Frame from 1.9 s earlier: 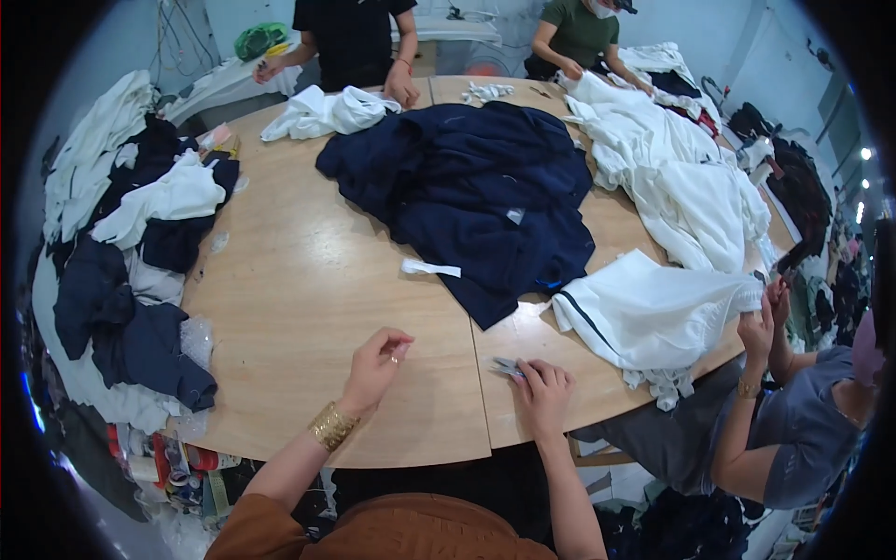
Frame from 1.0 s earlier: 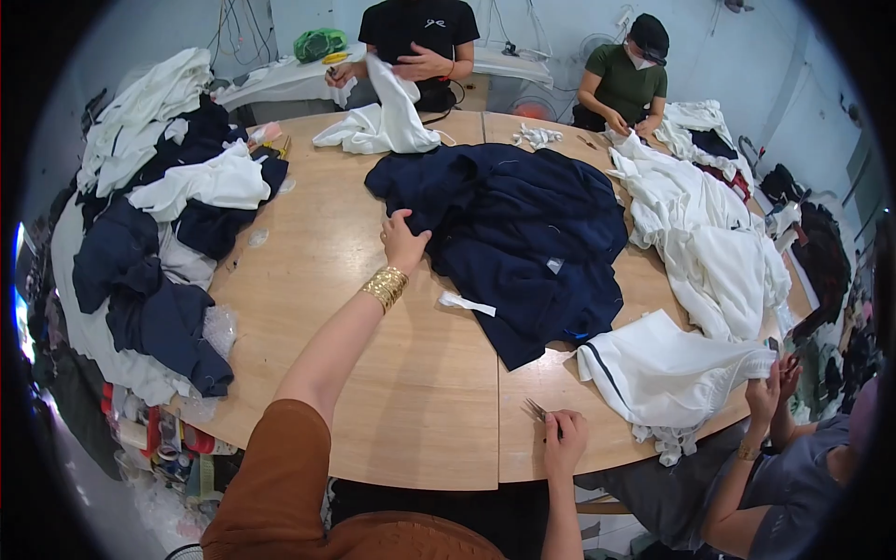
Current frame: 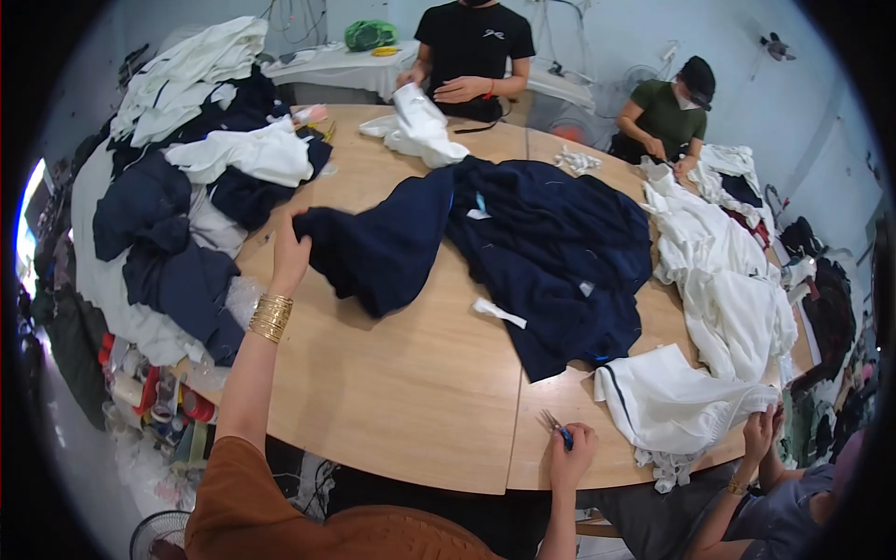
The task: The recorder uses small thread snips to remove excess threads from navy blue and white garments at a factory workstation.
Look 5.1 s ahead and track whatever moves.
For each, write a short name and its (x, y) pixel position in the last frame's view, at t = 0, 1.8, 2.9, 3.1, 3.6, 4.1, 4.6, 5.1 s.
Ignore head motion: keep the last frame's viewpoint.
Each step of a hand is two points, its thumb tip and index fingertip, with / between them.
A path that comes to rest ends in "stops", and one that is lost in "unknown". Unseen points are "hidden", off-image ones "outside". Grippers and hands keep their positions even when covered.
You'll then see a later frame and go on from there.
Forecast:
blue-handled thread snips: (559, 428) (468, 402) (603, 458) (586, 463) (548, 440) (555, 438) (528, 436) (556, 456)
navy shorts with blue stripes: (381, 249) (311, 417) (429, 392) (429, 392) (426, 383) (423, 384) (417, 379) (402, 378)
left hand: (303, 239)/(299, 216) (170, 201)/(179, 113) (301, 332)/(298, 296) (374, 363)/(377, 335) (523, 454)/(526, 433) (480, 434)/(478, 449) (484, 452)/(478, 458) (364, 390)/(364, 383)
right hand: (557, 436)/(565, 433) (441, 420)/(449, 380) (593, 454)/(586, 449) (571, 457)/(568, 458) (528, 442)/(532, 439) (523, 447)/(525, 445) (502, 436)/(507, 432) (536, 452)/(544, 449)

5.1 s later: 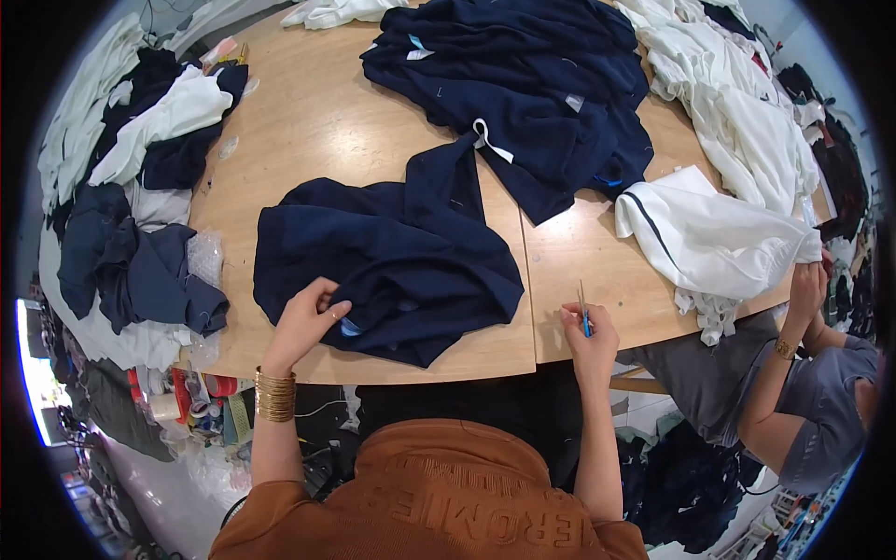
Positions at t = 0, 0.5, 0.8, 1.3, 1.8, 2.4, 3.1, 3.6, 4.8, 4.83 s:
blue-handled thread snips: (585, 314) (570, 280) (533, 296) (597, 274) (585, 285) (606, 309) (588, 359) (604, 370) (608, 176) (624, 180)
navy shorts with blue stripes: (388, 263) (386, 253) (378, 253) (418, 276) (413, 267) (415, 274) (424, 278) (422, 278) (392, 268) (391, 269)
left hand: (342, 297)/(341, 288) (510, 285)/(503, 278) (490, 254)/(477, 262) (402, 270)/(397, 288) (506, 316)/(506, 313) (523, 317)/(528, 325) (530, 336)/(533, 307) (545, 373)/(547, 350) (386, 275)/(374, 237) (378, 278)/(368, 241)
right hand: (561, 313)/(570, 307) (524, 292)/(527, 285) (501, 292)/(525, 274) (559, 285)/(556, 287) (543, 298)/(544, 301) (570, 304)/(574, 301) (568, 358)/(584, 337) (574, 357)/(592, 338) (582, 164)/(568, 166) (621, 162)/(604, 161)

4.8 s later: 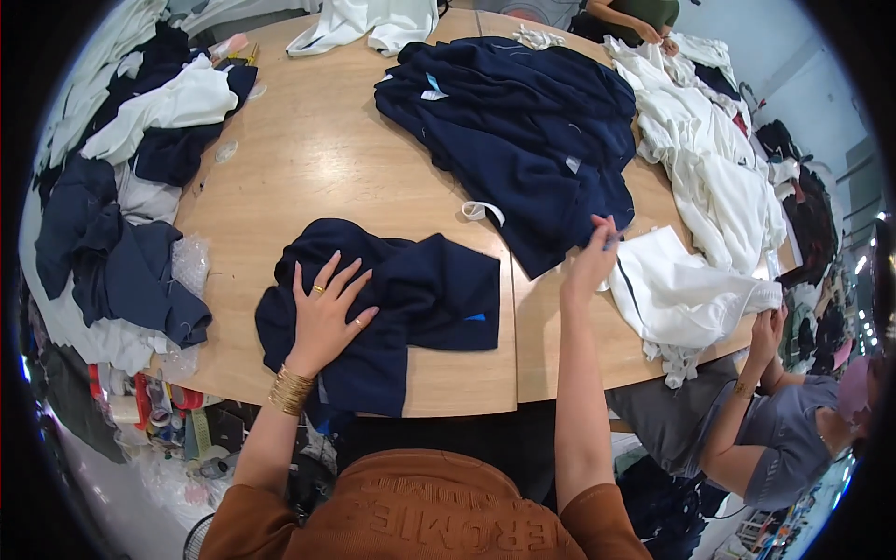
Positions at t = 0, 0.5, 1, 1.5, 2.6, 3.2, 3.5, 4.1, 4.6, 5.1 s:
blue-handled thread snips: (610, 238) (606, 277) (563, 326) (608, 360) (576, 351) (566, 310) (555, 342) (558, 333) (551, 368) (552, 381)
navy shorts with blue stripes: (382, 302) (384, 298) (396, 297) (423, 313) (413, 316) (414, 314) (411, 320) (403, 319) stops
left hand: (373, 311)/(367, 273) (371, 290)/(370, 255) (446, 236)/(436, 245) (382, 256)/(383, 254) (526, 413)/(524, 429) (523, 398)/(530, 410) (517, 345)/(539, 358) (491, 357)/(492, 327) (486, 354)/(475, 320) (492, 368)/(478, 318)
right hand: (610, 222)/(593, 219) (598, 260)/(580, 259) (542, 323)/(545, 322) (592, 362)/(588, 352) (564, 344)/(571, 341) (550, 309)/(557, 305) (524, 346)/(537, 337) (528, 331)/(536, 333) (527, 365)/(531, 363) (522, 364)/(527, 351)

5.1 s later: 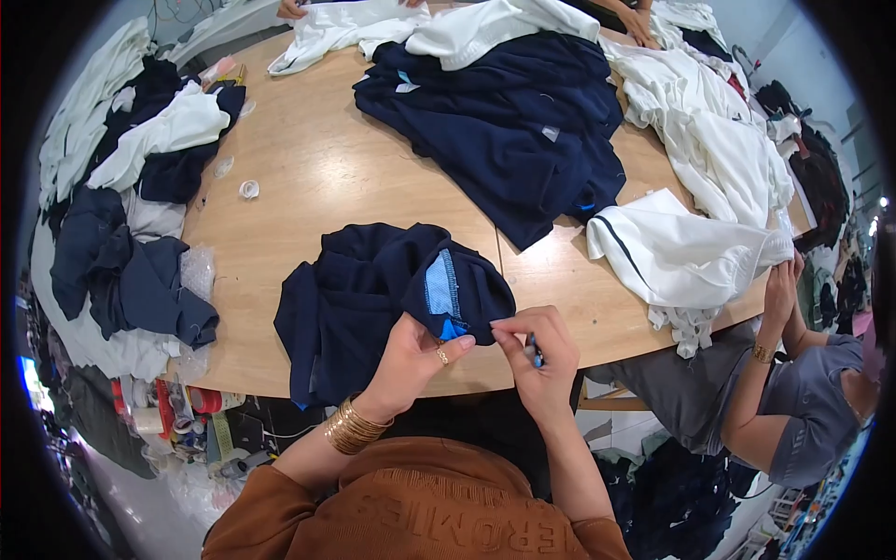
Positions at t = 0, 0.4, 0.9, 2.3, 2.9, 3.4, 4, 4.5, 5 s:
blue-handled thread snips: (535, 350) (532, 349) (534, 365) (532, 347) (519, 327) (507, 256) (562, 253) (556, 268) (636, 263)
left hand: (470, 339)/(455, 292) (472, 345)/(460, 289) (462, 332)/(437, 292) (472, 348)/(452, 291) (379, 331)/(366, 286) (382, 253)/(398, 254) (258, 268)/(270, 271) (349, 282)/(346, 270) (449, 285)/(447, 307)
right hand: (503, 334)/(504, 319) (499, 332)/(499, 323) (496, 350)/(500, 339) (507, 354)/(525, 337) (489, 322)/(496, 312) (476, 265)/(496, 245) (532, 259)/(525, 257) (522, 280)/(519, 270) (645, 234)/(628, 227)

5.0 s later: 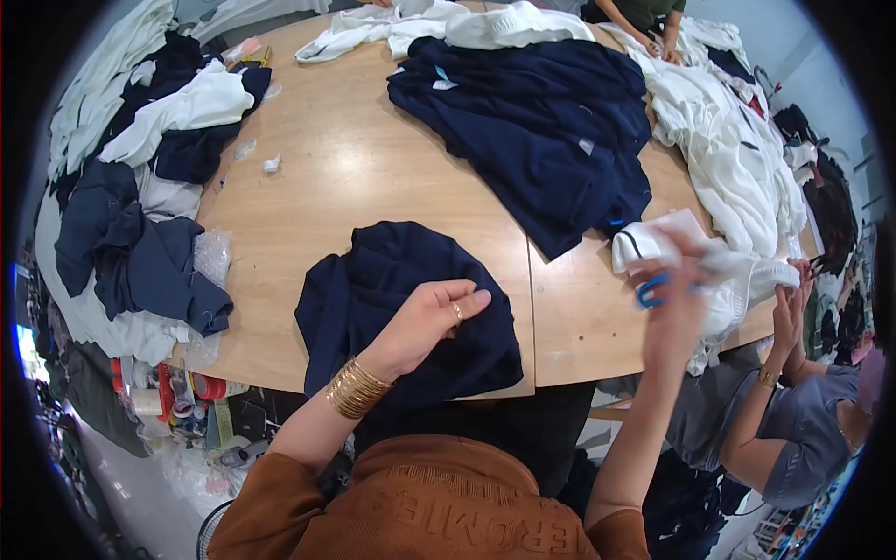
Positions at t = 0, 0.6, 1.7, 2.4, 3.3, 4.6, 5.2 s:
blue-handled thread snips: (664, 286) (540, 343) (539, 345) (494, 343) (547, 323) (386, 273) (396, 246)
navy shorts with blue stripes: (403, 301) (403, 309) (413, 309) (438, 306) (529, 386) (405, 331) (393, 288)
left hand: (484, 294)/(481, 315) (493, 307)/(498, 292) (506, 319)/(508, 302) (474, 333)/(484, 302) (400, 288)/(415, 277) (368, 306)/(361, 265) (371, 310)/(356, 277)
right hand: (675, 259)/(658, 250) (521, 353)/(541, 333) (527, 347)/(542, 342) (493, 347)/(500, 312) (532, 341)/(550, 318) (370, 273)/(378, 264) (369, 235)/(375, 226)

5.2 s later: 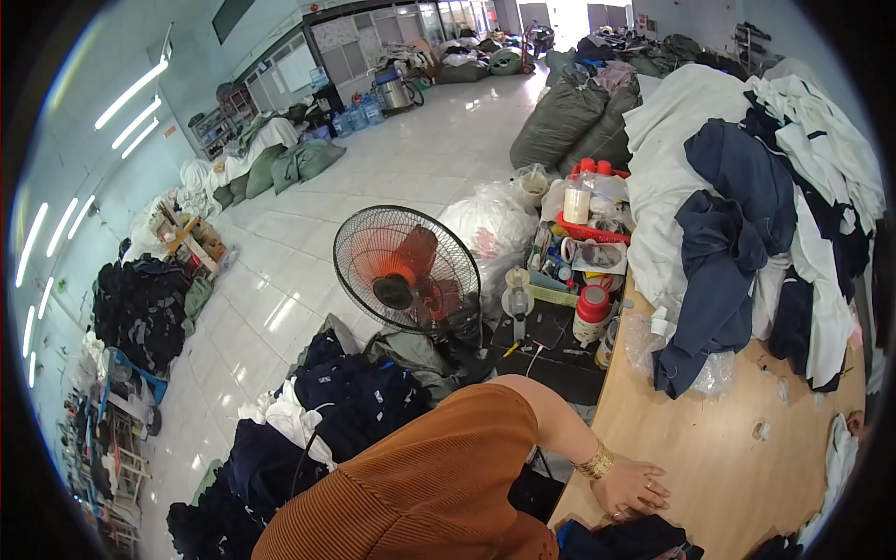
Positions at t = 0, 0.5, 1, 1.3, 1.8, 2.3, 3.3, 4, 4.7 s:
navy shorts with blue stripes: (627, 540) (627, 557) outside outside outside outside outside outside outside
left hand: (620, 520)/(651, 513) (619, 527)/(654, 520) (615, 508)/(643, 498) (664, 476)/(681, 470) (656, 550)/(690, 531) (623, 546)/(657, 530) outside outside outside

